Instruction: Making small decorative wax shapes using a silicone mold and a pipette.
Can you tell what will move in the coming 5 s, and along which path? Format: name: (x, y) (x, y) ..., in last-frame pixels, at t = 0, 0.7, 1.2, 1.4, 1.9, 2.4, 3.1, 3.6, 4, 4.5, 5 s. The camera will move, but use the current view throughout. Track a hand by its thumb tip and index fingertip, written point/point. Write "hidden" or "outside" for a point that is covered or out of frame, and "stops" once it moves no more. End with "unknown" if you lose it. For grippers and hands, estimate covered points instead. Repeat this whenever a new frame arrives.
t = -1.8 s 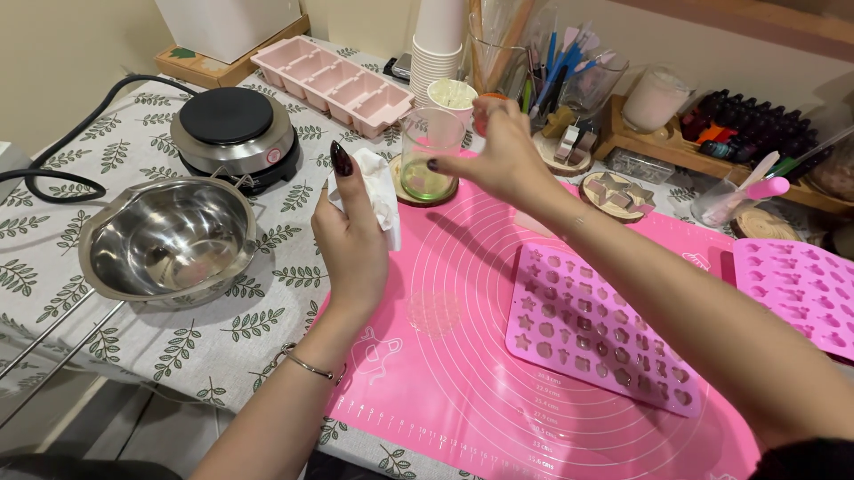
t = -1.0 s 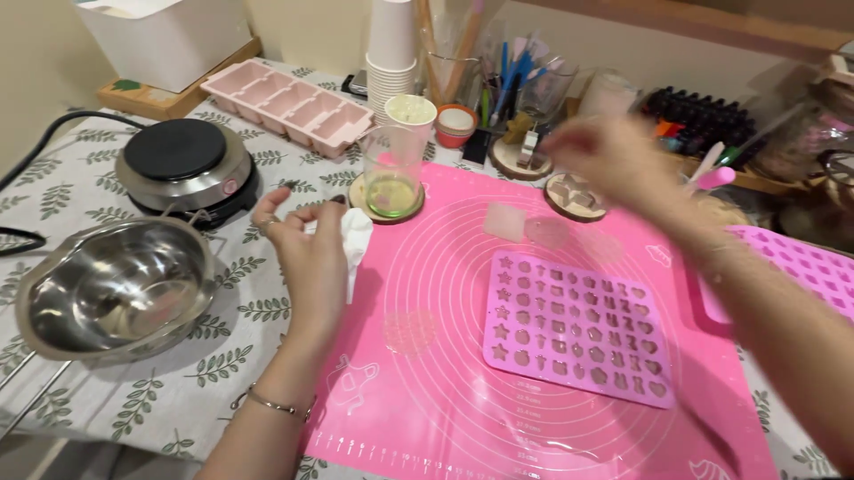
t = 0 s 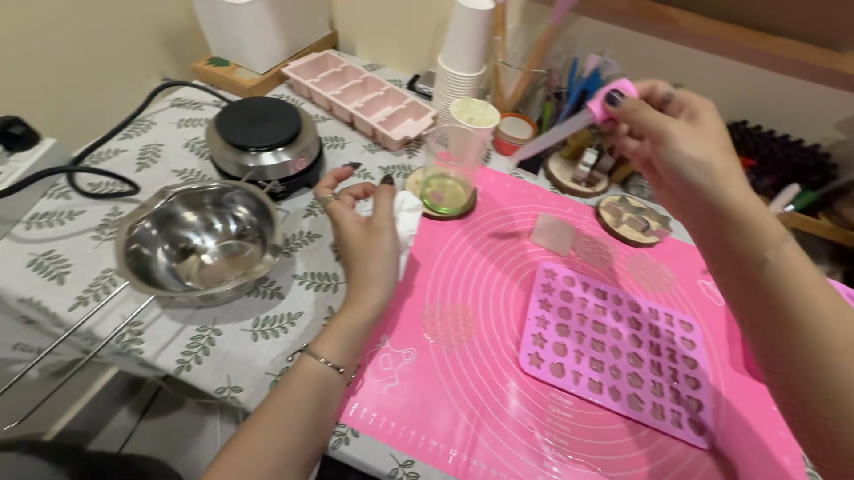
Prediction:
pipette with pink bulb: (574, 124) (448, 151) (444, 155) (447, 155) (454, 142) (498, 139) (506, 158) (549, 206) (584, 309) (614, 305) (667, 292)
small clear silicone mold: (448, 324) (448, 324) (448, 324) (448, 324) (448, 324) (448, 324) (448, 324) (448, 324) (448, 324) (479, 362) (465, 357)
crumpled white tissue: (404, 219) (405, 217) (407, 217) (407, 217) (406, 217) (405, 247) (425, 333) (431, 355) (446, 375) (450, 362) (439, 199)
left hand: (387, 184)/(347, 170) (386, 185)/(347, 174) (385, 184)/(347, 174) (386, 183)/(348, 174) (386, 185)/(345, 176) (394, 191)/(383, 180) (458, 378)/(446, 313) (469, 397)/(461, 339) (478, 416)/(469, 338) (480, 403)/(474, 338) (488, 217)/(421, 162)
right hand: (624, 101)/(618, 102) (473, 140)/(480, 129) (461, 147)/(476, 132) (462, 149)/(478, 131) (477, 121)/(483, 123) (544, 102)/(545, 115) (550, 122)/(548, 133) (596, 160)/(596, 181) (629, 267)/(633, 287) (654, 269)/(658, 288) (709, 266)/(709, 281)

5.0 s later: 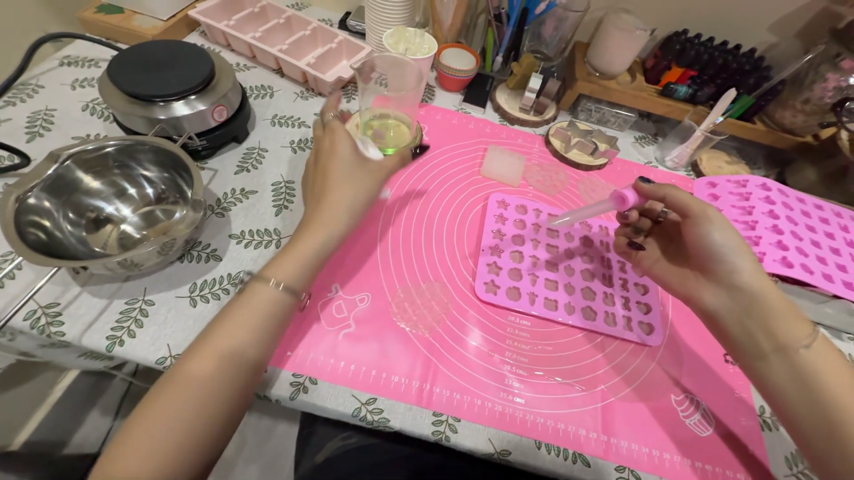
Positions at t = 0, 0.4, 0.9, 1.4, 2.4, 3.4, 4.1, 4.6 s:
clear beaker of green wax: (391, 105) (391, 97) (390, 99) (391, 95) (295, 111) (296, 117) stops
round wood slice coaster: (394, 141) (394, 141) (394, 141) (394, 141) (394, 141) (412, 191) (396, 243) (394, 243)
crumpled white tissue: (366, 143) (374, 115) (372, 112) (370, 110) (314, 190) hidden (391, 336) (386, 337)
left hand: (419, 157)/(341, 103) (416, 123)/(362, 70) (414, 116)/(354, 81) (420, 113)/(352, 80) (336, 144)/(234, 136) (438, 227)/(370, 121) (433, 350)/(370, 267) (414, 351)/(391, 294)
right hand: (644, 184)/(645, 199) (665, 188)/(665, 205) (659, 195)/(659, 209) (654, 188)/(654, 204) (650, 185)/(647, 200) (660, 191)/(656, 205) (636, 195)/(632, 208) (634, 196)/(632, 210)

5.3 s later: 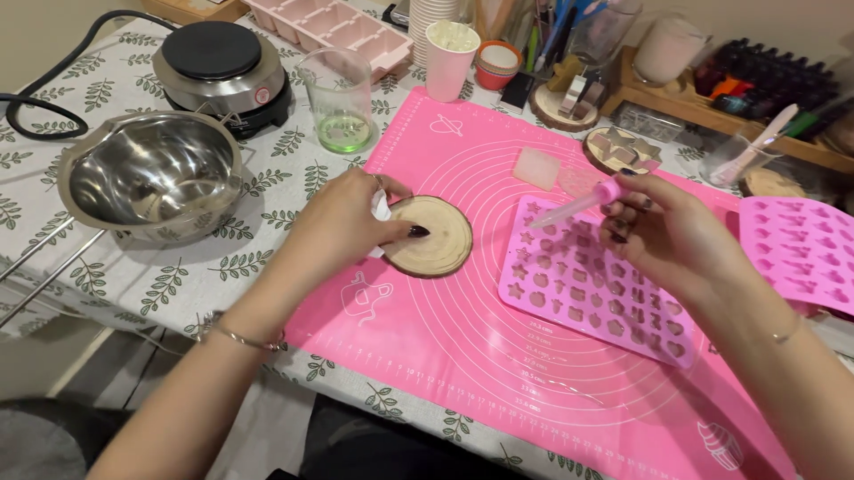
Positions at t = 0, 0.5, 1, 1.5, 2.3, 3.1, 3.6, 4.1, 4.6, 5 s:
pipette with pink bulb: (576, 207) (472, 193) (470, 192) (467, 194) (473, 187) (471, 185) stops
crumpled white tissue: (380, 209) (377, 223) stops
left hand: (411, 232)/(397, 219) (408, 252)/(390, 151) (406, 252)/(387, 153) stops
right hand: (630, 178)/(629, 191) (524, 155)/(526, 167) (508, 156)/(509, 165) (504, 158)/(506, 169) (509, 153)/(514, 169) (505, 152)/(504, 165) (499, 150)/(499, 162) stops

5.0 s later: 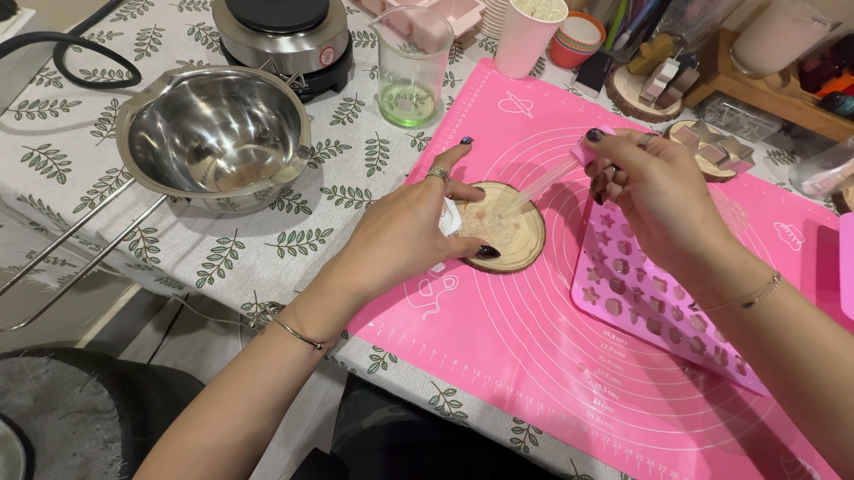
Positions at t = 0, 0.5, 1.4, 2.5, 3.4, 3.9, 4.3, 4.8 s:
pipette with pink bulb: (550, 176) (550, 176) (555, 177) (558, 188) (550, 189) (562, 190) (562, 186) (557, 184)
crumpled white tissue: (450, 219) (449, 217) (447, 213) (433, 206) stops
left hand: (473, 254)/(461, 137) (476, 253)/(464, 134) (482, 244)/(465, 140) (457, 217)/(466, 159) (458, 218)/(462, 156) stops
right hand: (595, 139)/(593, 154) (594, 143)/(592, 155) (604, 143)/(597, 157) (604, 155)/(595, 166) (593, 159)/(585, 163) (607, 159)/(596, 168) (606, 155)/(597, 164) (597, 151)/(590, 160)

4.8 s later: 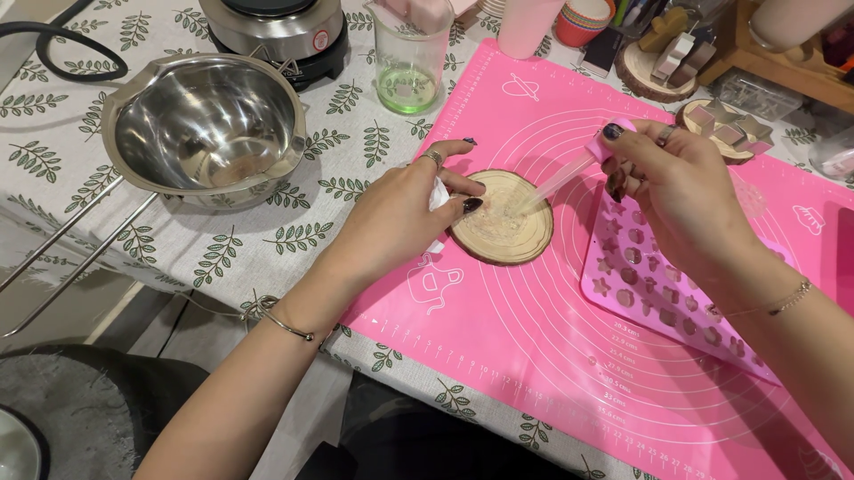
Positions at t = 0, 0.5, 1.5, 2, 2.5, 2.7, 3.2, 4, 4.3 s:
pipette with pink bulb: (571, 169) (567, 169) (570, 162) (565, 156) (568, 153) (562, 151) (556, 151) (542, 154) (536, 153)
left hand: (462, 206)/(468, 144) (463, 205)/(468, 143) (461, 206)/(468, 142) (462, 206)/(468, 142) (461, 206)/(467, 144) (461, 207)/(466, 144) (460, 208)/(466, 144) (446, 186)/(454, 141) (448, 184)/(454, 138)
right hand: (615, 133)/(607, 143) (609, 134)/(602, 144) (616, 128)/(609, 141) (605, 123)/(597, 136) (609, 120)/(606, 136) (603, 116)/(602, 131) (600, 115)/(595, 130) (578, 114)/(569, 131) (571, 113)/(565, 126)

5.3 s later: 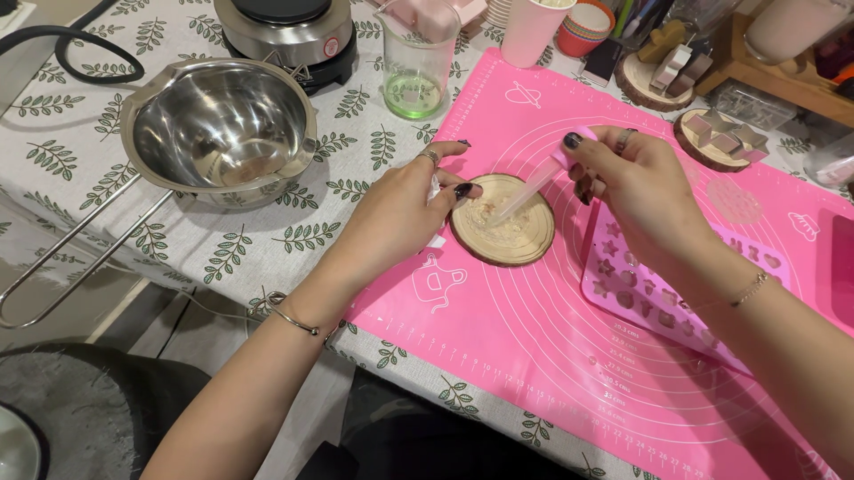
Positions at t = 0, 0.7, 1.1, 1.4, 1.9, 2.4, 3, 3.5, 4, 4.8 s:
pipette with pink bulb: (536, 180) (535, 171) (545, 172) (543, 169) (566, 115) (438, 7) (420, 46) (432, 19) (479, 6) (576, 183)
right hand: (575, 141)/(567, 154) (572, 129)/(565, 146) (584, 133)/(575, 149) (581, 129)/(576, 148) (617, 74)/(603, 89) outside (421, 12)/(434, 15) outside outside (621, 160)/(613, 172)

